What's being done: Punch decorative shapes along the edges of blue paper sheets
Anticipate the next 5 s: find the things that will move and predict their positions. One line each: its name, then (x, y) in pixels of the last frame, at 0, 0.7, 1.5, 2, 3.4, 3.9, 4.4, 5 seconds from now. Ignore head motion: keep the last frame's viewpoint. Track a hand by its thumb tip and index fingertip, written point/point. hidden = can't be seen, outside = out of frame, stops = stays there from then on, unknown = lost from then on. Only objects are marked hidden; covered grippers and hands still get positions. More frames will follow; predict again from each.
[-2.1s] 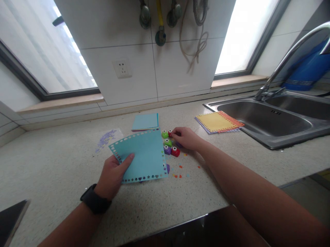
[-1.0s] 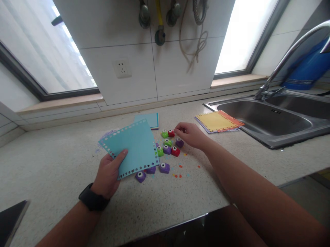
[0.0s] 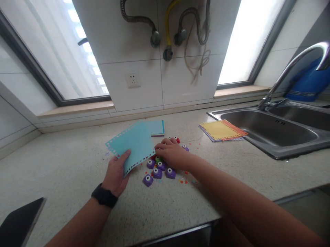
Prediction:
light blue paper sheet with punched edges: (132, 145) (143, 154) (151, 161) (151, 161) (150, 162) stops
red craft punch: hidden hidden (175, 128) (176, 135) (171, 144) (170, 151) stops
left hand: (134, 151)/(132, 150) (138, 154)/(138, 149) (144, 158)/(142, 157) (142, 159)/(140, 160) stops
right hand: (161, 156)/(153, 157) (163, 156)/(162, 157) (179, 130)/(178, 126) (175, 142)/(175, 130) (170, 149)/(167, 142) (168, 152)/(169, 153) (168, 152)/(172, 155) (168, 153)/(170, 156)

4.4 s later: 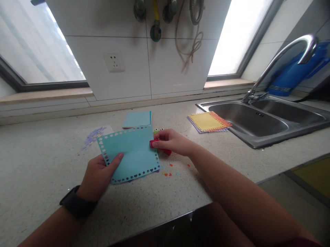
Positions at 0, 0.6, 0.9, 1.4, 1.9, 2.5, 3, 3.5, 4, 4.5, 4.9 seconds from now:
light blue paper sheet with punched edges: (130, 154) (130, 154) (130, 154) (130, 154) (130, 153) (130, 154) (129, 155) (127, 170) (124, 175) (125, 173) (122, 165)
red craft punch: (154, 144) (153, 144) (153, 145) (154, 145) (154, 146) (154, 145) (156, 145) (162, 156) (163, 162) (163, 163) (160, 151)
left hand: (123, 155)/(123, 156) (124, 154)/(123, 154) (124, 154)/(123, 155) (124, 155)/(124, 154) (123, 155)/(123, 154) (123, 155)/(123, 153) (124, 155)/(123, 152) (122, 171)/(126, 160) (118, 173)/(127, 165) (118, 175)/(127, 164) (121, 164)/(123, 158)
right hand: (151, 145)/(156, 147) (151, 145)/(154, 148) (151, 146)/(154, 148) (152, 147)/(154, 149) (151, 147)/(157, 150) (150, 147)/(157, 149) (153, 153)/(156, 145) (160, 169)/(159, 158) (160, 173)/(162, 165) (159, 172)/(161, 164) (158, 164)/(157, 151)

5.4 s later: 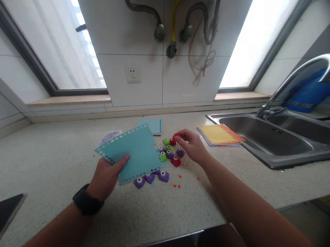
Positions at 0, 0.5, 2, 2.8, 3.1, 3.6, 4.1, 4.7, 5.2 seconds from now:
light blue paper sheet with punched edges: (134, 154) (137, 158) (145, 158) (142, 147) (141, 150) (140, 153) (135, 148) (130, 144) (129, 143)
red craft punch: (176, 138) (174, 145) hidden hidden hidden hidden hidden (173, 147) hidden
left hand: (130, 155)/(128, 146) (133, 158)/(131, 153) (134, 159)/(136, 156) (136, 164)/(135, 175) (139, 163)/(133, 175) (138, 163)/(132, 171) (139, 162)/(132, 171) (136, 160)/(132, 158) (135, 159)/(132, 158)
right hand: (175, 137)/(175, 138) (171, 143)/(172, 146) (165, 147)/(168, 152) (166, 144)/(170, 149) (163, 147)/(168, 151) (164, 147)/(165, 152) (170, 142)/(171, 147) (176, 141)/(175, 144) (164, 153)/(159, 147)

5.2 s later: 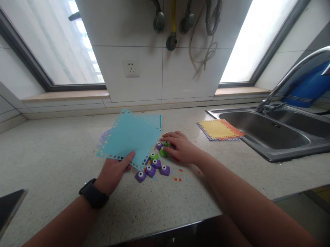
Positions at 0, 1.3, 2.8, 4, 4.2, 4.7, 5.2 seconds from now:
light blue paper sheet with punched edges: (130, 138) (130, 138) (145, 157) (145, 160) stops
purple craft punch: (160, 145) (164, 141) (173, 131) (173, 137) (172, 138) (169, 142) (167, 146)
left hand: (136, 154)/(133, 153) (135, 152)/(130, 162) (138, 153)/(138, 151) (138, 156)/(137, 155) stops
right hand: (164, 148)/(160, 142) (166, 141)/(162, 140) (177, 133)/(176, 127) (170, 146)/(170, 134) (170, 146)/(169, 135) (168, 149)/(165, 140) (166, 148)/(166, 149)

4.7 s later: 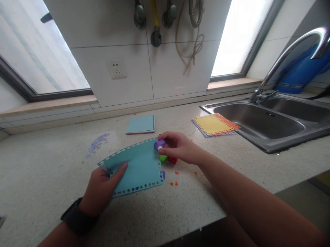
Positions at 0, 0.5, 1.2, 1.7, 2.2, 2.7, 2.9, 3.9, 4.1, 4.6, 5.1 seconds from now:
purple craft punch: (160, 145) (157, 150) (157, 153) stops
right hand: (158, 153)/(156, 142) (156, 152)/(157, 153) (154, 155)/(161, 158) (153, 155)/(162, 158) (153, 155)/(162, 159) (153, 155)/(161, 159) (153, 155)/(162, 159) (152, 158)/(162, 155) stops

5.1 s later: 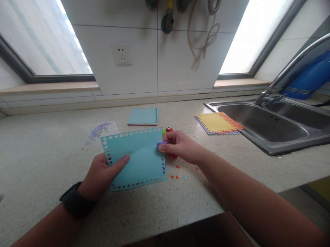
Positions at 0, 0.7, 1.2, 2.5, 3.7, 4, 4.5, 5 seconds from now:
light blue paper sheet with punched edges: (135, 158) (135, 161) (129, 170) (133, 158) (133, 172) (132, 172) (133, 171) (129, 163)
purple craft punch: (162, 146) (164, 150) (172, 165) (170, 137) (170, 163) stops
left hand: (130, 156)/(130, 154) (131, 159)/(132, 153) (131, 170)/(135, 163) (129, 154)/(128, 150) (128, 163)/(132, 155) (129, 164)/(132, 156) (128, 162)/(131, 156) (125, 156)/(126, 149)
right hand: (156, 148)/(166, 148) (159, 162)/(169, 149) (169, 176)/(171, 165) (167, 138)/(167, 139) (167, 160)/(165, 159) (168, 142)/(165, 141) (176, 127)/(172, 128) (174, 128)/(170, 124)

